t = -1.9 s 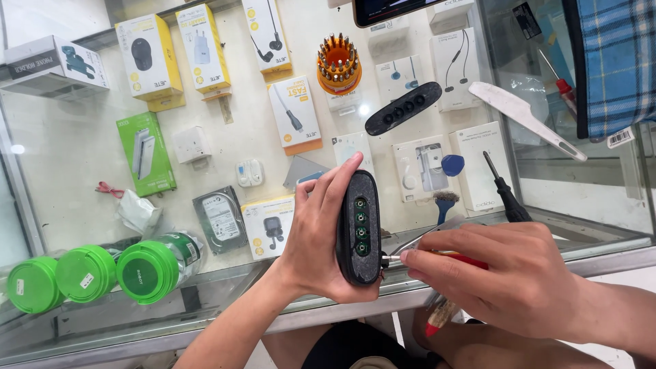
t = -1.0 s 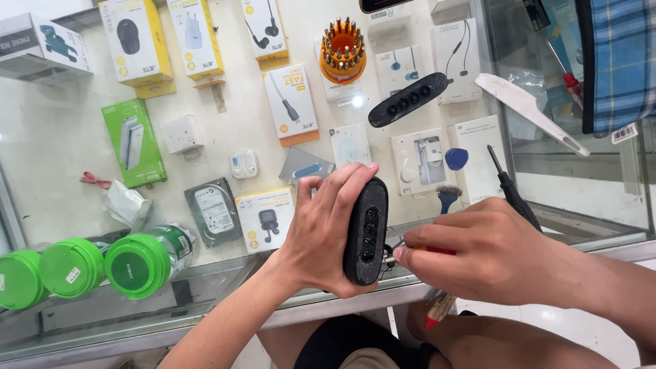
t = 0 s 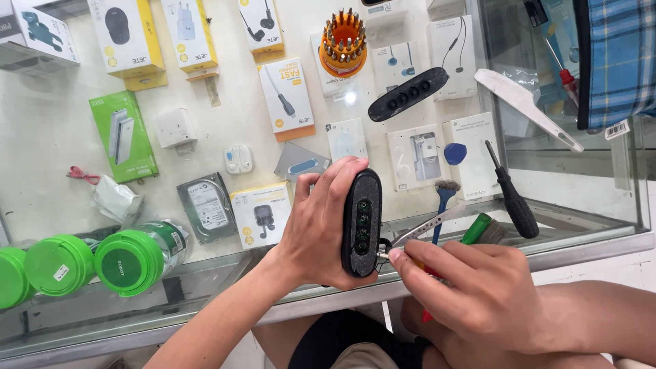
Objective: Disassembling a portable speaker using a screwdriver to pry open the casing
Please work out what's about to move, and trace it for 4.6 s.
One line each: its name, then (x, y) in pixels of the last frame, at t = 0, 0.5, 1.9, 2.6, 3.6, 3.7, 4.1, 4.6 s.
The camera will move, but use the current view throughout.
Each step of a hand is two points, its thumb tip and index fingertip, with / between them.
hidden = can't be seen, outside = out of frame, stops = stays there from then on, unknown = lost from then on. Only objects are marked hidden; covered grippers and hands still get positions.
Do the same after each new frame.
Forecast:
red and yellow screwdriver: (422, 265) (422, 269) (424, 259) (423, 254) (430, 254) (425, 255) (433, 263) (430, 263)
left hand: (378, 265)/(362, 168) (377, 263)/(361, 167) (382, 260)/(360, 165) (382, 259)/(359, 164) (389, 249)/(358, 164) (385, 249)/(361, 169) (385, 266)/(358, 175) (387, 266)/(360, 172)
right hand: (426, 290)/(403, 262) (428, 293)/(401, 259) (392, 251)/(407, 254) (389, 252)/(404, 249) (413, 259)/(398, 251) (413, 260)/(402, 254) (400, 261)/(400, 265) (398, 259)/(404, 272)

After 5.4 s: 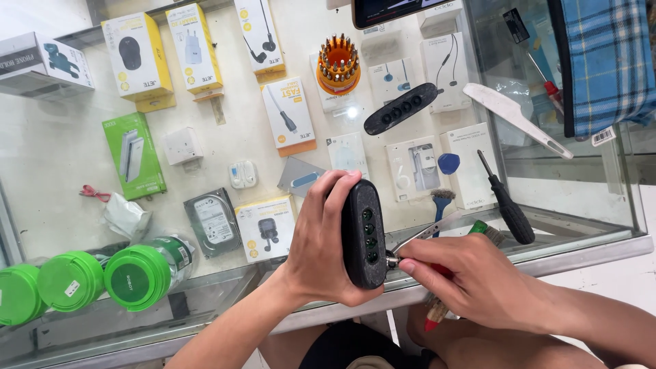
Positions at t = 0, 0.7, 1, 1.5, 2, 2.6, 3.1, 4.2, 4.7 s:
black oval portable speaker: (365, 235) (351, 244) (342, 236) (351, 220) (358, 211) (363, 198) (339, 190) (362, 200) (362, 200)
red and yellow screwdriver: (436, 269) (455, 228) (463, 210) (466, 142) (470, 144) (469, 145) (488, 148) stops
left hand: (380, 271)/(355, 180) (363, 299)/(359, 185) (348, 293)/(359, 171) (375, 262)/(346, 161) (373, 248)/(352, 162) (356, 244)/(356, 169) (328, 216)/(329, 172) (350, 215)/(352, 181) (350, 215)/(352, 181)
right hand: (407, 264)/(422, 275) (411, 255)/(414, 263) (445, 223)/(420, 206) (466, 144)/(462, 139) (469, 147)/(457, 141) (449, 142)/(448, 129) (476, 92)/(472, 65) (542, 159)/(534, 147) (461, 247)/(457, 242)

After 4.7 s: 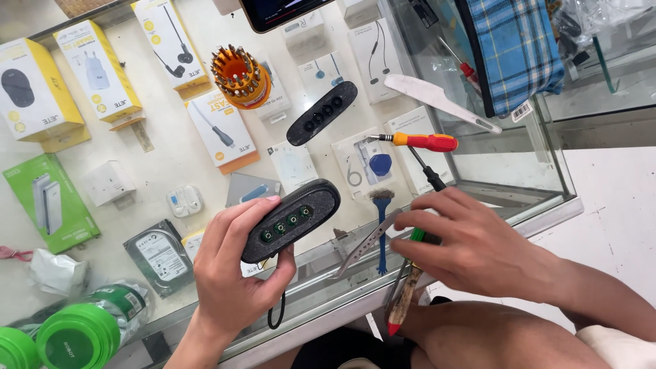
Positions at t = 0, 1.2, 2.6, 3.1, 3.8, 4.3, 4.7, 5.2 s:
black oval portable speaker: (291, 221) (310, 238) (320, 259) (318, 261) (317, 263) (311, 260) (302, 276) (294, 283)
metal tweezers: (367, 244) (381, 250) (390, 250) (372, 255) (365, 254) (363, 259) (360, 268) (355, 269)
left hand: (282, 239)/(273, 204) (338, 287)/(282, 206) (354, 311)/(308, 201) (355, 301)/(305, 202) (356, 298)/(298, 207) (352, 277)/(288, 208) (345, 319)/(284, 215) (338, 328)/(276, 219)
right hand: (403, 249)/(398, 245) (401, 248)/(388, 241) (414, 244)/(397, 239) (397, 263)/(357, 242) (387, 266)/(363, 246) (368, 265)/(348, 248) (356, 272)/(359, 266) (342, 277)/(347, 274)

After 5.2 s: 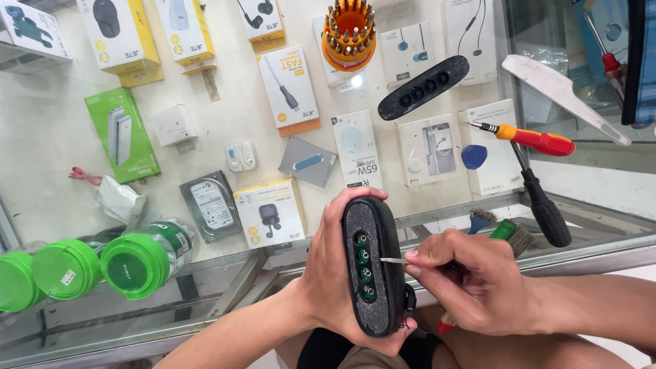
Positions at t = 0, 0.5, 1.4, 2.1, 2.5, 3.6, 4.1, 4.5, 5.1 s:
black oval portable speaker: (373, 266) (370, 280) (386, 283) (388, 262) (387, 261) (383, 262) (366, 269) (363, 274) (362, 265)
metal tweezers: (425, 263) (437, 271) (449, 272) (440, 242) (433, 239) (416, 239) (421, 244) (405, 248) (403, 250)
left hand: (414, 323)/(363, 196) (372, 354)/(404, 222) (397, 356)/(396, 212) (415, 312)/(384, 202) (418, 304)/(375, 202) (416, 310)/(372, 202) (398, 330)/(358, 201) (398, 325)/(352, 205) (395, 313)/(353, 197)
right hand: (413, 269)/(419, 267) (435, 273)/(434, 267) (460, 274)/(463, 265) (470, 255)/(455, 244) (462, 259)/(442, 242) (430, 242)/(424, 238) (430, 248)/(418, 238) (407, 252)/(402, 257) (392, 252)/(386, 258)

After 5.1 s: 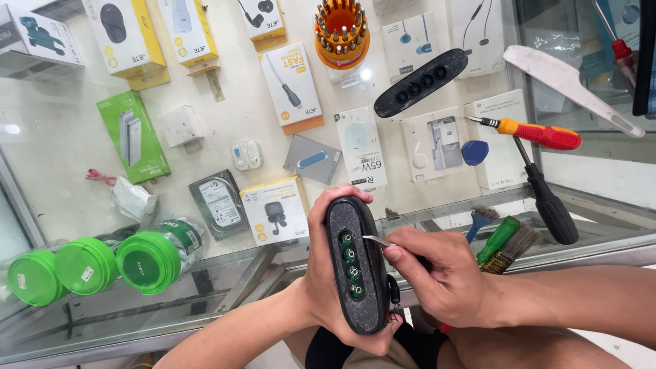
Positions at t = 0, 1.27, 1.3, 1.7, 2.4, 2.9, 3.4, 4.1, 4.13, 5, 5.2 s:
black oval portable speaker: (358, 265) (364, 266) (364, 267) (362, 252) (360, 253) (361, 258) (363, 273) (360, 277) (361, 276) (369, 257) (370, 255)
metal tweezers: (402, 249) (416, 238) (415, 239) (398, 230) (392, 223) (393, 228) (390, 239) (405, 257) (405, 254) (420, 237) (416, 238)
left hand: (390, 313)/(348, 198) (397, 323)/(358, 198) (398, 320)/(355, 198) (405, 285)/(332, 188) (405, 283)/(329, 187) (409, 303)/(338, 191) (407, 320)/(347, 200) (407, 316)/(322, 216) (407, 306)/(322, 216) (411, 288)/(341, 194) (411, 289)/(341, 192)
right hand: (390, 251)/(385, 257) (421, 245)/(429, 243) (418, 245)/(428, 246) (400, 235)/(420, 252) (391, 229)/(403, 234) (387, 232)/(393, 239) (390, 241)/(393, 243) (422, 259)/(408, 248) (420, 258)/(408, 249) (409, 238)/(406, 236) (404, 240)/(404, 242)

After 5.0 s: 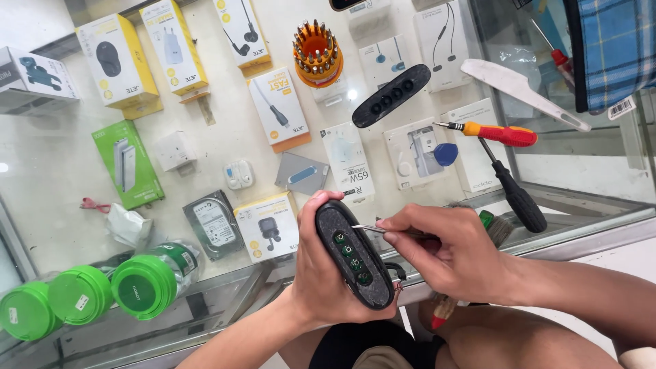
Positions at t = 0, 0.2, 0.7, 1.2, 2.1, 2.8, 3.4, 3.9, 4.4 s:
black oval portable speaker: (354, 255) (355, 254) (356, 251) (359, 268) (344, 268) (351, 272) (352, 273) (357, 277) (358, 276)
metal tweezers: (400, 234) (397, 236) (401, 225) (416, 233) (417, 243) (411, 235) stops
left hand: (395, 283)/(324, 198) (395, 284)/(324, 197) (395, 289)/(337, 191) (369, 329)/(374, 205) (335, 334)/(386, 212) (370, 331)/(357, 203) (371, 329)/(355, 204) (375, 337)/(360, 208) (377, 336)/(362, 206)
right hand: (390, 235)/(387, 234) (385, 238)/(386, 241) (399, 231)/(394, 223) (422, 240)/(423, 239) (423, 241)/(428, 246) (414, 244)/(405, 238) (418, 245)/(407, 232) (423, 244)/(407, 232) (422, 241)/(407, 230)

